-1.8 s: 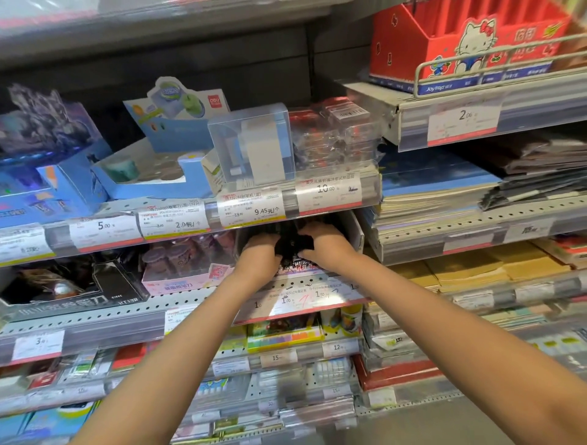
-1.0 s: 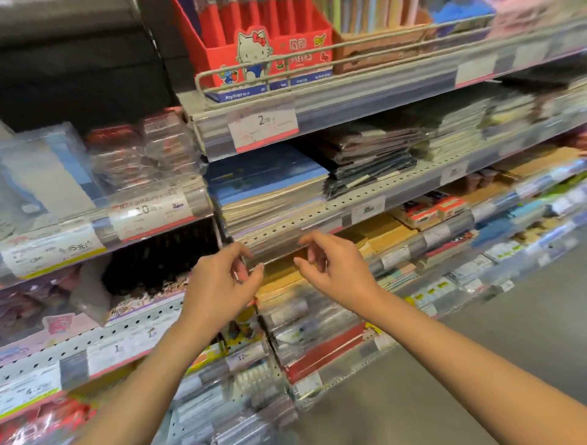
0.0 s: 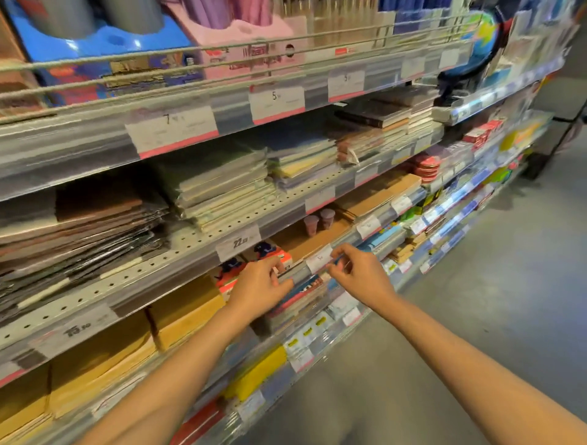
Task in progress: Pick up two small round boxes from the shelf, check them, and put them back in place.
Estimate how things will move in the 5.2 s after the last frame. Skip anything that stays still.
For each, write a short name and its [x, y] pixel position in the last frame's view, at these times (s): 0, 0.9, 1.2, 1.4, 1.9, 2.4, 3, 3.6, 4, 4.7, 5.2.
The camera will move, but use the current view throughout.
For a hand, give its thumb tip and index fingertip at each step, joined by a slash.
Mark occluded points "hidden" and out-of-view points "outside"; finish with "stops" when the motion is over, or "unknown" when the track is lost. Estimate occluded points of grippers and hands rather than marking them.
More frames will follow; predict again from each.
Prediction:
small round pink-lidded box: [311, 225] [315, 225] [318, 222] [317, 230] [286, 274] outside hidden hidden outside outside outside
small round pink-lidded box: [327, 217] [328, 218] [327, 218] [330, 217] [293, 256] [106, 418] outside outside hidden hidden hidden
left hand: [292, 278]/[286, 273] [323, 223]/[309, 226] [324, 222]/[317, 221] [326, 231]/[314, 225] [299, 271]/[283, 268] outside unknown
right hand: [328, 265]/[332, 258] [328, 222]/[330, 216] [326, 223]/[329, 225] [329, 224]/[327, 224] [294, 267]/[278, 258] outside/[76, 431] outside outside unknown

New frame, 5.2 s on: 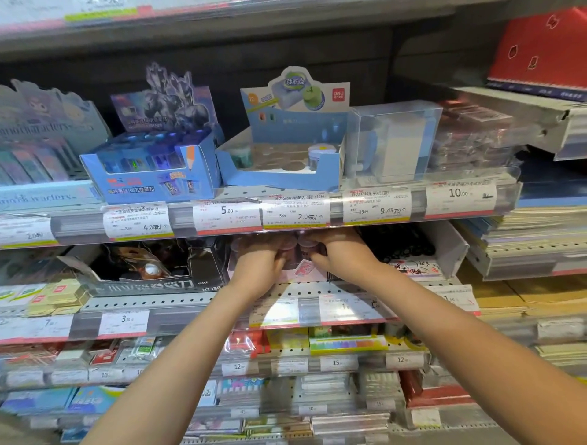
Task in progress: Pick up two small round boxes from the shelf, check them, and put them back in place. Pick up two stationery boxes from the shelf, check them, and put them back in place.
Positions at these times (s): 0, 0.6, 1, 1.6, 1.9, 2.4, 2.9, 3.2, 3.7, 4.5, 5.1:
small round pink-lidded box: [287, 243] [291, 245] [303, 252] hidden hidden hidden hidden hidden hidden hidden hidden
small round pink-lidded box: [309, 242] [314, 244] [325, 248] hidden hidden hidden hidden hidden hidden hidden hidden
left hand: [284, 252]/[288, 236] [301, 254]/[291, 258] [396, 283]/[382, 274] outside outside outside outside outside outside outside unknown
right hand: [309, 252]/[306, 252] [323, 258]/[319, 237] [415, 277]/[413, 259] outside outside outside outside outside outside outside outside

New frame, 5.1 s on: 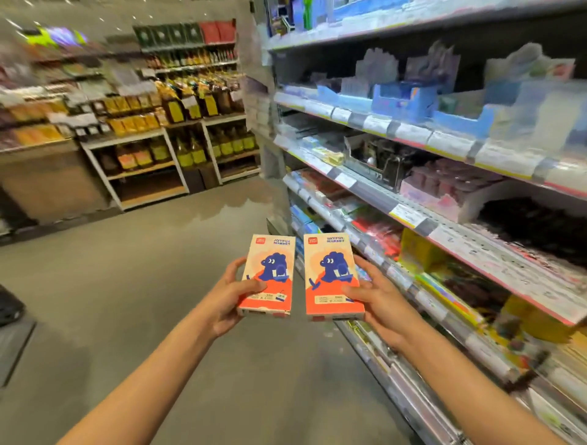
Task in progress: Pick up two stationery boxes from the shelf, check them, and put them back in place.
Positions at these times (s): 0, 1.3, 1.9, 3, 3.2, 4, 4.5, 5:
orange and cream stationery box: [269, 274] [231, 145] [271, 130] [277, 124] [280, 123] [297, 126] [300, 129] [306, 133]
orange and cream stationery box: [332, 275] [266, 155] [299, 132] [306, 138] [305, 138] [301, 145] stops
left hand: [270, 292]/[262, 260] [231, 149]/[231, 141] [267, 133]/[274, 129] [275, 125]/[284, 121] [278, 124]/[286, 120] [289, 131]/[299, 122] [292, 139]/[304, 132] [298, 138]/[307, 134]
right hand: [338, 292]/[340, 259] [261, 154]/[270, 148] [294, 130]/[300, 127] [295, 141]/[305, 140] [296, 138]/[308, 132] [300, 125]/[304, 128] [291, 134]/[307, 134] [302, 143]/[317, 132]

